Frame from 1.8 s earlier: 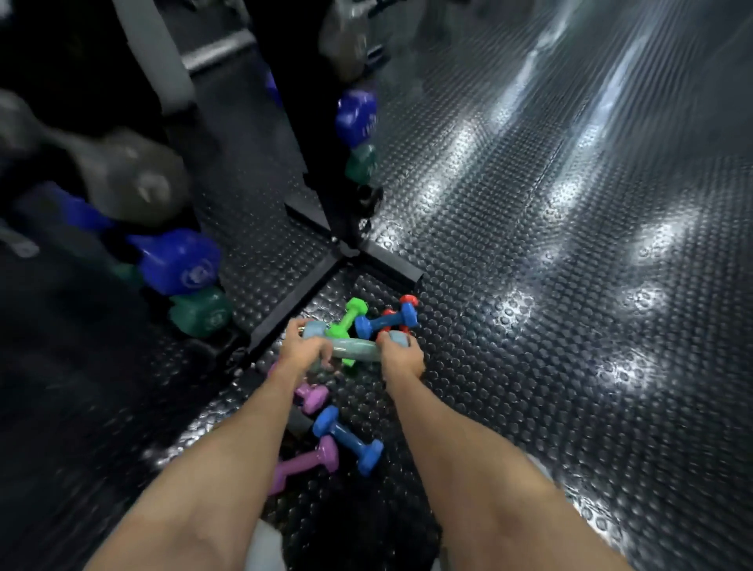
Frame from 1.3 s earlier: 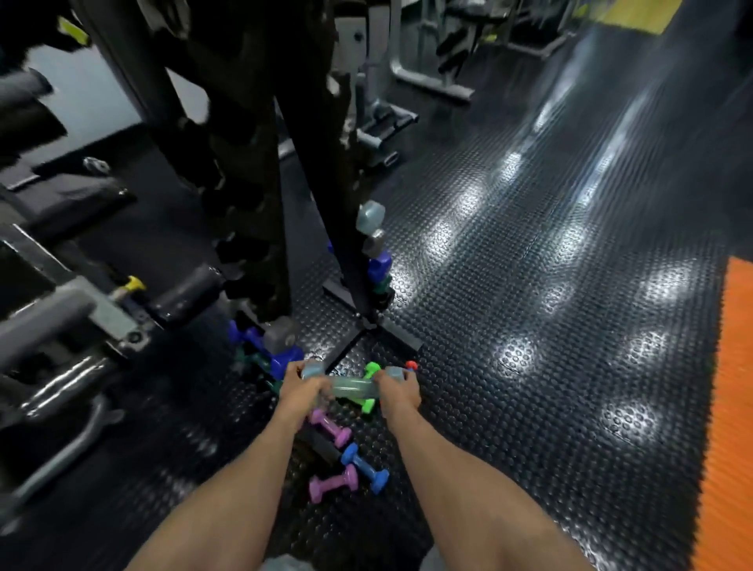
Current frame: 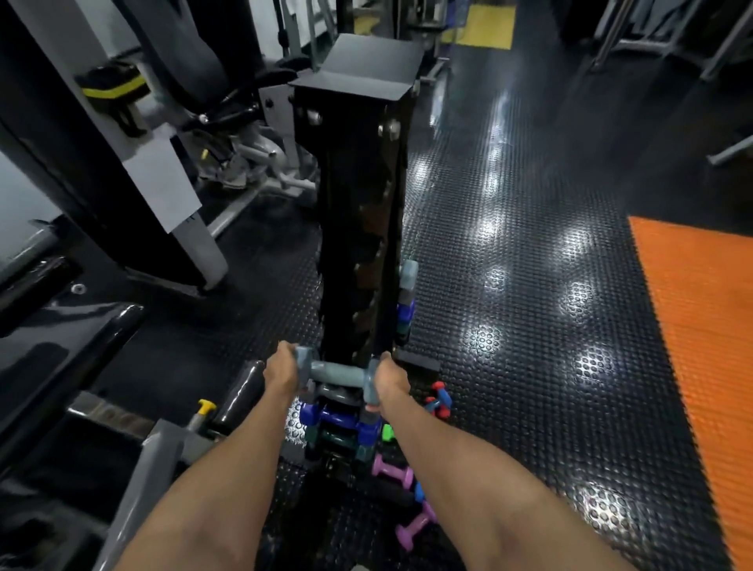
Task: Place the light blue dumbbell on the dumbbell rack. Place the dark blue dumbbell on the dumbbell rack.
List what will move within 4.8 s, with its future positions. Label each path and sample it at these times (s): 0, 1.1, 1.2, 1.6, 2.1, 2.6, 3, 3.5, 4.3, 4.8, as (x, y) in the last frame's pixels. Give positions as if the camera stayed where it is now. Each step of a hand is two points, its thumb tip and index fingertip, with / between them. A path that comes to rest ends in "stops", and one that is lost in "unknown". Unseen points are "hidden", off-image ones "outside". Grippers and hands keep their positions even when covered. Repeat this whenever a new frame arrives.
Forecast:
dark blue dumbbell: (420, 491) (420, 491) (420, 491) (420, 491) (420, 491) (420, 491) (432, 491) (436, 489) (454, 459) (422, 430)
left hand: (290, 348)/(302, 357) (310, 357)/(300, 348) (313, 374)/(299, 368) (368, 408)/(361, 418) (435, 447)/(428, 452) (429, 475)/(431, 483) (420, 480)/(422, 479) (430, 484)/(421, 482) (439, 441)/(437, 447) (389, 413)/(396, 428)
right hand: (380, 353)/(373, 374) (382, 367)/(388, 373) (372, 385)/(381, 394) (446, 421)/(446, 425) (510, 457)/(505, 446) (476, 489)/(478, 480) (452, 492)/(465, 497) (449, 490)/(464, 502) (473, 462)/(475, 463) (465, 414)/(457, 428)

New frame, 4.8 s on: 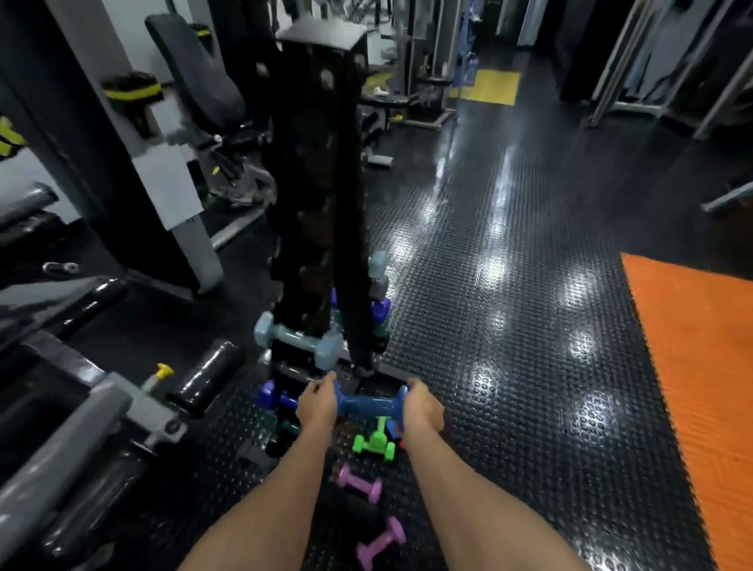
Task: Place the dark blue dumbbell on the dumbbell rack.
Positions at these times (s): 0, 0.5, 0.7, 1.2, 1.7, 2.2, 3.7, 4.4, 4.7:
dark blue dumbbell: (369, 405) (291, 320) (290, 299) (292, 299) (303, 300) (319, 310) stops
left hand: (330, 373)/(335, 388) (229, 283)/(245, 303) (240, 260)/(253, 278) (255, 258)/(266, 277) (267, 257)/(279, 275) (289, 272)/(270, 296) (433, 350)/(429, 363) (395, 405)/(393, 414) (393, 408)/(386, 426)
right hand: (407, 381)/(401, 399) (335, 291)/(327, 316) (338, 278)/(332, 309) (336, 283)/(333, 296) (332, 299)/(331, 301) (360, 309)/(366, 316) (465, 322)/(464, 319) (417, 391)/(424, 387) (407, 406)/(415, 401)

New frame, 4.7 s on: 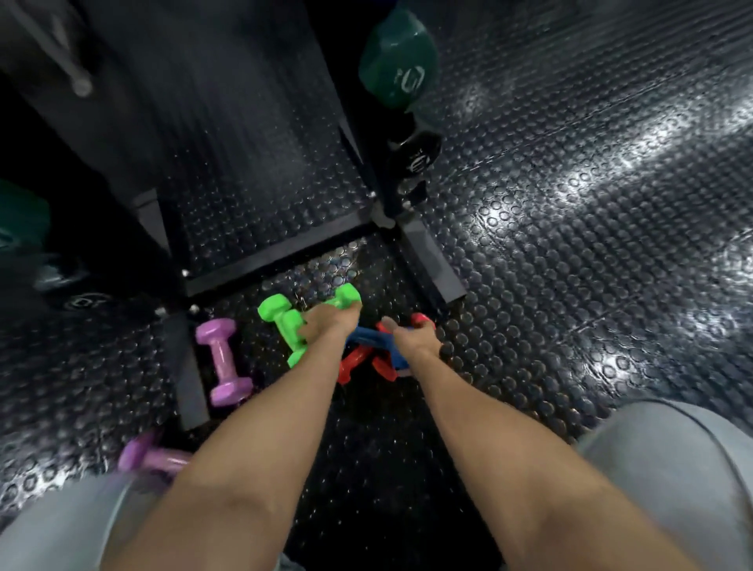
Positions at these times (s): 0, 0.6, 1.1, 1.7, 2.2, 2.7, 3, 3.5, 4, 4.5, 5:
dark blue dumbbell: (369, 339) (391, 322) (647, 6) hidden hidden hidden hidden hidden hidden hidden hidden
left hand: (356, 303)/(327, 320) (382, 294)/(364, 314) unknown
right hand: (381, 319)/(414, 323) (418, 315)/(432, 316) unknown

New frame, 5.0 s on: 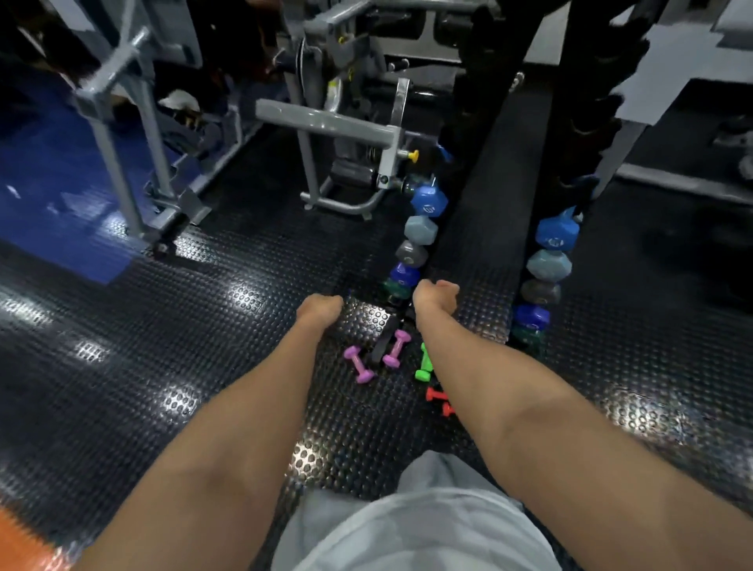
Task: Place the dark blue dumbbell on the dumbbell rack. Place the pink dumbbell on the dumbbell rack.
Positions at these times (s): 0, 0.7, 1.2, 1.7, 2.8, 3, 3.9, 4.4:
pink dumbbell: (359, 364) (359, 364) (359, 364) (359, 364) (353, 320) (354, 290) (416, 130) (445, 131)
left hand: (339, 301)/(331, 311) (321, 281)/(316, 290) (351, 322)/(347, 327) (362, 340)/(357, 338) (356, 296)/(348, 299) (357, 262)/(349, 266) (422, 70)/(424, 94) (472, 58)/(450, 87)
right hand: (425, 286)/(436, 284) (359, 306)/(367, 308) (367, 348)/(372, 348) (367, 366)/(379, 378) (376, 322)/(372, 327) (380, 292)/(368, 299) (430, 131)/(428, 147) (460, 137)/(459, 155)

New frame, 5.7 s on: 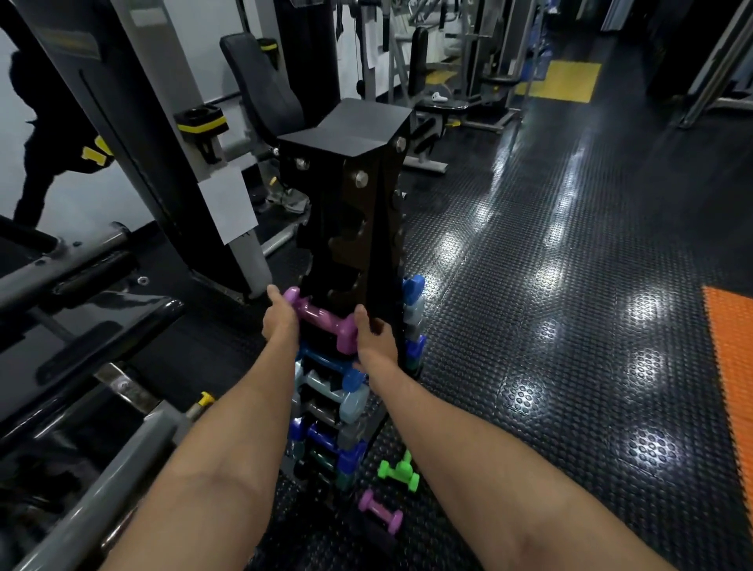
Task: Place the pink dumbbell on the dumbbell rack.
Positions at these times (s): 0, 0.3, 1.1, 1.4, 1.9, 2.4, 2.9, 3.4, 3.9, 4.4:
pink dumbbell: (320, 318) (337, 329) stops
pink dumbbell: (380, 511) (380, 511) (380, 511) (380, 511) (382, 513) (414, 464) (508, 382) (538, 279) (453, 232) (412, 232)
left hand: (269, 285)/(288, 308) (289, 350)/(298, 368) (393, 494)/(389, 506) (381, 490)/(383, 497) (379, 493)/(364, 494) (398, 455)/(391, 461) (487, 372)/(487, 369) (504, 262)/(496, 276) (435, 231)/(424, 244) (411, 244)/(408, 256)
right hand: (359, 305)/(365, 321) (406, 330)/(394, 346) (424, 459)/(422, 472) (402, 491)/(408, 491) (386, 515)/(392, 518) (425, 454)/(428, 457) (520, 374)/(523, 373) (553, 259)/(550, 272) (459, 203)/(460, 220) (403, 195)/(400, 216)

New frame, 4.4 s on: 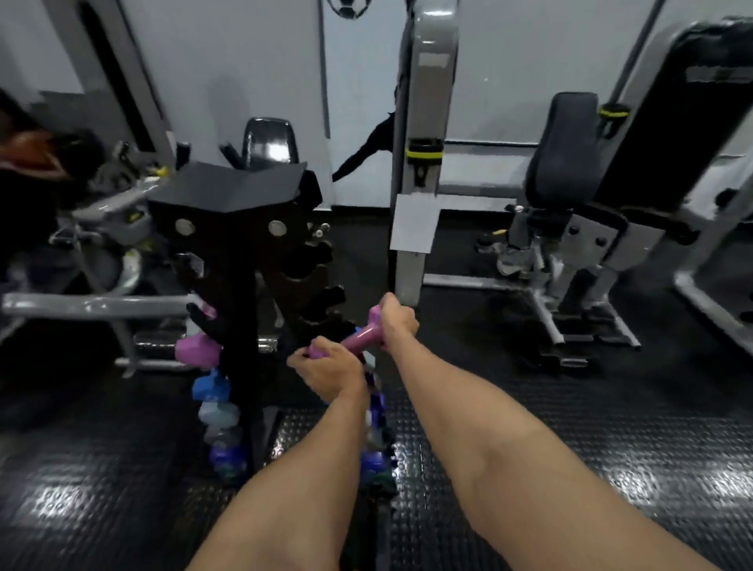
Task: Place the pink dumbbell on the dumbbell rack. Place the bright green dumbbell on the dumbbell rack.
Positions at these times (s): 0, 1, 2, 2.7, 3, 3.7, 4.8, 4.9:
pink dumbbell: (358, 339) (342, 326) stops
bright green dumbbell: (319, 537) (319, 537) (319, 537) (319, 537) (319, 537) (303, 534) (324, 525) (325, 533)
left hand: (315, 341)/(312, 350) (312, 346)/(309, 353) (310, 361)/(320, 375) (309, 504)/(307, 511) (297, 539)/(299, 542) (286, 549)/(286, 545) (317, 525)/(316, 528) (317, 535)/(315, 539)
right hand: (385, 299)/(384, 318) (347, 282)/(343, 297) (359, 305)/(360, 317) (354, 477)/(362, 482) (344, 514)/(351, 513) (310, 549)/(305, 533) (330, 537)/(333, 508) (331, 528)/(338, 511)

